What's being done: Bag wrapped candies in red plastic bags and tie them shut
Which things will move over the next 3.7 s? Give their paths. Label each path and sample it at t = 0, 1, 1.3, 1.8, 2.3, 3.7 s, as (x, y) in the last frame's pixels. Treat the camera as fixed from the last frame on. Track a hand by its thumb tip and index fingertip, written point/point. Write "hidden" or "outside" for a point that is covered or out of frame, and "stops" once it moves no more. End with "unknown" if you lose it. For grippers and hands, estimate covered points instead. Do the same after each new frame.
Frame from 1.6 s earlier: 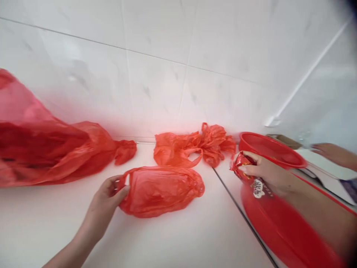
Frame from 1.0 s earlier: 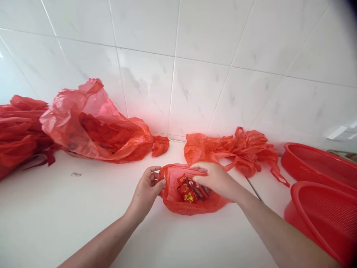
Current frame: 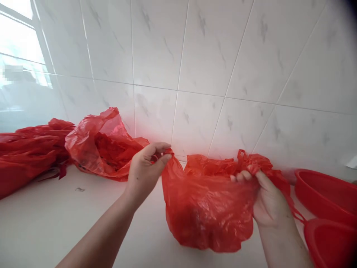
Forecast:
red plastic bag: (209, 210) (203, 222) (203, 228) (209, 227) (207, 232) (36, 214)
red plastic bag: (204, 166) (204, 166) (204, 166) (204, 166) (204, 166) (206, 174)
left hand: (170, 154)/(170, 147) (193, 184)/(193, 184) (195, 187)/(194, 190) (189, 219)/(190, 233) (199, 230)/(201, 205) (151, 191)/(150, 185)
right hand: (251, 165)/(252, 174) (208, 179)/(201, 185) (203, 186)/(196, 178) (208, 177)/(202, 176) (212, 176)/(209, 177) (230, 179)/(234, 173)

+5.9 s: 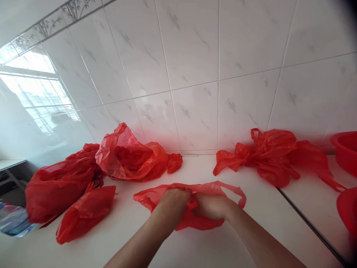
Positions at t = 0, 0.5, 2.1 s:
red plastic bag: (192, 203) (202, 218) (202, 207)
left hand: (185, 211)/(194, 206) (190, 236)/(206, 222) (180, 192)/(182, 189)
right hand: (198, 207)/(198, 210) (209, 184)/(209, 185) (214, 200)/(212, 198)

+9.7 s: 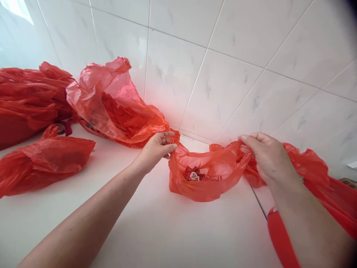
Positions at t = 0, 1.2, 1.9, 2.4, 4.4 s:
red plastic bag: (204, 175) (224, 181) (215, 178) (210, 179) (82, 161)
left hand: (178, 145)/(176, 136) (217, 149)/(231, 142) (204, 148)/(206, 152) (204, 153)/(206, 157) (66, 164)/(75, 153)
right hand: (242, 136)/(246, 144) (214, 152)/(210, 160) (227, 152)/(212, 156) (218, 149)/(209, 144) (202, 159)/(199, 158)

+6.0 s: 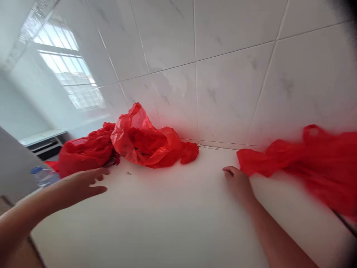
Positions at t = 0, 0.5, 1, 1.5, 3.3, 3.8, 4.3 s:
red plastic bag: hidden hidden hidden hidden hidden (241, 170) (232, 216)
bunch of crumpled red plastic bags: (307, 162) (330, 162) (329, 161) (324, 160) (188, 163) (182, 152) (183, 154)
left hand: (106, 183)/(107, 173) (213, 185)/(213, 173) (207, 184)/(210, 176) (207, 184)/(210, 175) (226, 207)/(236, 188) (199, 171)/(199, 164) (196, 172)/(202, 162)
right hand: (227, 172)/(223, 172) (277, 165)/(294, 156) (279, 157)/(313, 153) (275, 158)/(275, 156) unknown

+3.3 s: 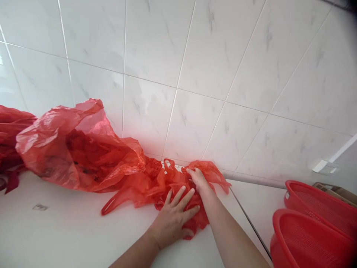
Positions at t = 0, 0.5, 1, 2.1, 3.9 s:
red plastic bag: hidden (206, 191) (199, 240) (196, 243) outside
bunch of crumpled red plastic bags: (159, 186) (150, 172) (155, 175) (167, 178) (167, 178)
left hand: (188, 231)/(198, 208) (163, 193)/(163, 184) (161, 194)/(169, 183) (182, 196)/(189, 194) (182, 187)/(180, 186)

